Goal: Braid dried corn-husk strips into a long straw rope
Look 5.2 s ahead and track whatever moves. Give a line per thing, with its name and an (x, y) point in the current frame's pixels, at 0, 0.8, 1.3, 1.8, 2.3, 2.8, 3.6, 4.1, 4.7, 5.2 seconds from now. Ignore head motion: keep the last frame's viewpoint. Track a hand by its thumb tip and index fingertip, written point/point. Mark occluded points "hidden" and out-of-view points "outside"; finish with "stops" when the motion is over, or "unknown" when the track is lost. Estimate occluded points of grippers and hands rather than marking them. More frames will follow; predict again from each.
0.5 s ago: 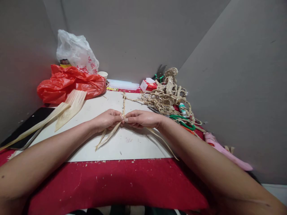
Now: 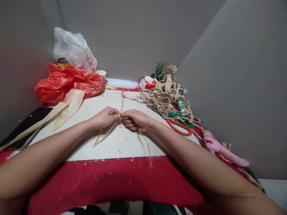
left hand: (121, 118)/(119, 122) (129, 123)/(127, 127) (121, 116)/(122, 122) (122, 118)/(119, 123) (126, 117)/(120, 122) (127, 116)/(121, 121) (121, 126)/(119, 127) (128, 119)/(125, 126) (121, 118)/(121, 121) (124, 119)/(120, 119)
right hand: (121, 116)/(130, 119) (123, 115)/(126, 118) (122, 117)/(124, 121) (126, 119)/(128, 124) (121, 127)/(123, 132) (123, 114)/(127, 122) (122, 118)/(130, 123) (123, 120)/(126, 122) (123, 118)/(124, 122) (122, 118)/(130, 124)

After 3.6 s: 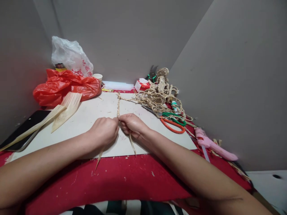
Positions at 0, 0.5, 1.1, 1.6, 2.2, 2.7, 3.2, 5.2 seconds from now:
braided corn-husk rope: (118, 111) (118, 106) (118, 113) (118, 114) (118, 111) (118, 113) (118, 113) (107, 136)
long dried corn husk: (37, 126) (37, 126) (37, 126) (37, 126) (37, 126) (37, 126) (37, 126) (24, 113)
left hand: (117, 126)/(115, 128) (122, 119)/(119, 125) (116, 118)/(116, 122) (119, 119)/(116, 120) (116, 112)/(118, 113) (121, 121)/(117, 125) (121, 120)/(115, 124) (115, 116)/(117, 117)
right hand: (117, 118)/(124, 123) (118, 120)/(121, 122) (118, 118)/(118, 122) (117, 118)/(124, 124) (118, 116)/(120, 120) (119, 122)/(122, 127) (121, 126)/(123, 132) (48, 92)/(58, 84)

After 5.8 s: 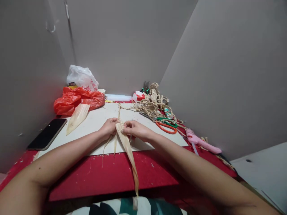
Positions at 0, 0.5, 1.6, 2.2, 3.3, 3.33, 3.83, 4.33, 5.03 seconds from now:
braided corn-husk rope: (119, 115) (119, 115) (120, 114) (119, 116) (119, 115) (118, 116) (119, 117) (117, 127) (121, 115)
long dried corn husk: (128, 150) (127, 148) (127, 148) (125, 156) (137, 132) (138, 131) (131, 161) (100, 112) (81, 117)
right hand: (123, 133)/(126, 131) (123, 133)/(125, 128) (124, 129)/(127, 132) (120, 130)/(122, 134) (156, 103)/(160, 107) (161, 101)/(167, 105) (121, 143)/(128, 146) (94, 101)/(99, 108) (132, 118)/(131, 115)

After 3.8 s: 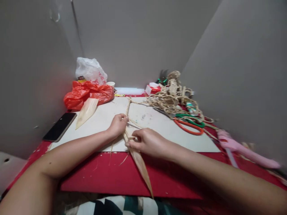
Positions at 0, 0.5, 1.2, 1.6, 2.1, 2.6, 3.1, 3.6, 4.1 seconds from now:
braided corn-husk rope: (127, 113) (125, 124) (130, 110) stops
long dried corn husk: (139, 161) (106, 108) (86, 113) stops
narrow corn-husk strip: hidden hidden (126, 134) (130, 135) (143, 115) (152, 117) (164, 115) (160, 140) (158, 140)
right hand: (128, 142)/(136, 145) (97, 95)/(103, 103) (143, 113)/(141, 110) (128, 124)/(132, 125) (141, 115)/(142, 117) (145, 116)/(147, 118) (154, 106)/(153, 105) (136, 120)/(133, 119) (136, 122)/(131, 121)

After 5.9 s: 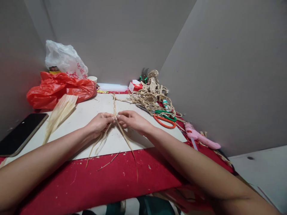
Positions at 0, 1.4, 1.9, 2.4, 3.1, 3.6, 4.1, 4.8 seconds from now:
left hand: (118, 119)/(117, 122) (113, 127)/(112, 128) (112, 113)/(112, 117) (114, 120)/(113, 124) (115, 120)/(111, 124) (116, 120)/(116, 126) (115, 122)/(116, 128) (116, 120)/(110, 123)
right hand: (119, 115)/(117, 119) (113, 120)/(120, 123) (114, 120)/(118, 121) (116, 121)/(117, 125) (120, 121)/(119, 125) (120, 120)/(118, 123) (121, 121)/(118, 119) (116, 121)/(116, 125)

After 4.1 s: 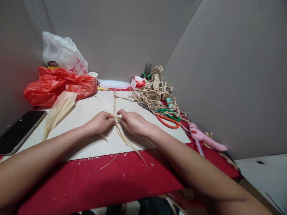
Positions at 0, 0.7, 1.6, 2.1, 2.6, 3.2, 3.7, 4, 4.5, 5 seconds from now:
left hand: (114, 121)/(116, 127) (116, 120)/(109, 123) (116, 119)/(113, 126) (111, 122)/(112, 127) unknown
right hand: (121, 120)/(118, 118) (116, 120)/(116, 125) (112, 117)/(115, 127) (113, 118)/(115, 125) (112, 121)/(121, 125) (114, 122)/(119, 123) (114, 120)/(121, 123) (113, 121)/(121, 125) (114, 117)/(121, 125) (114, 118)/(123, 122)

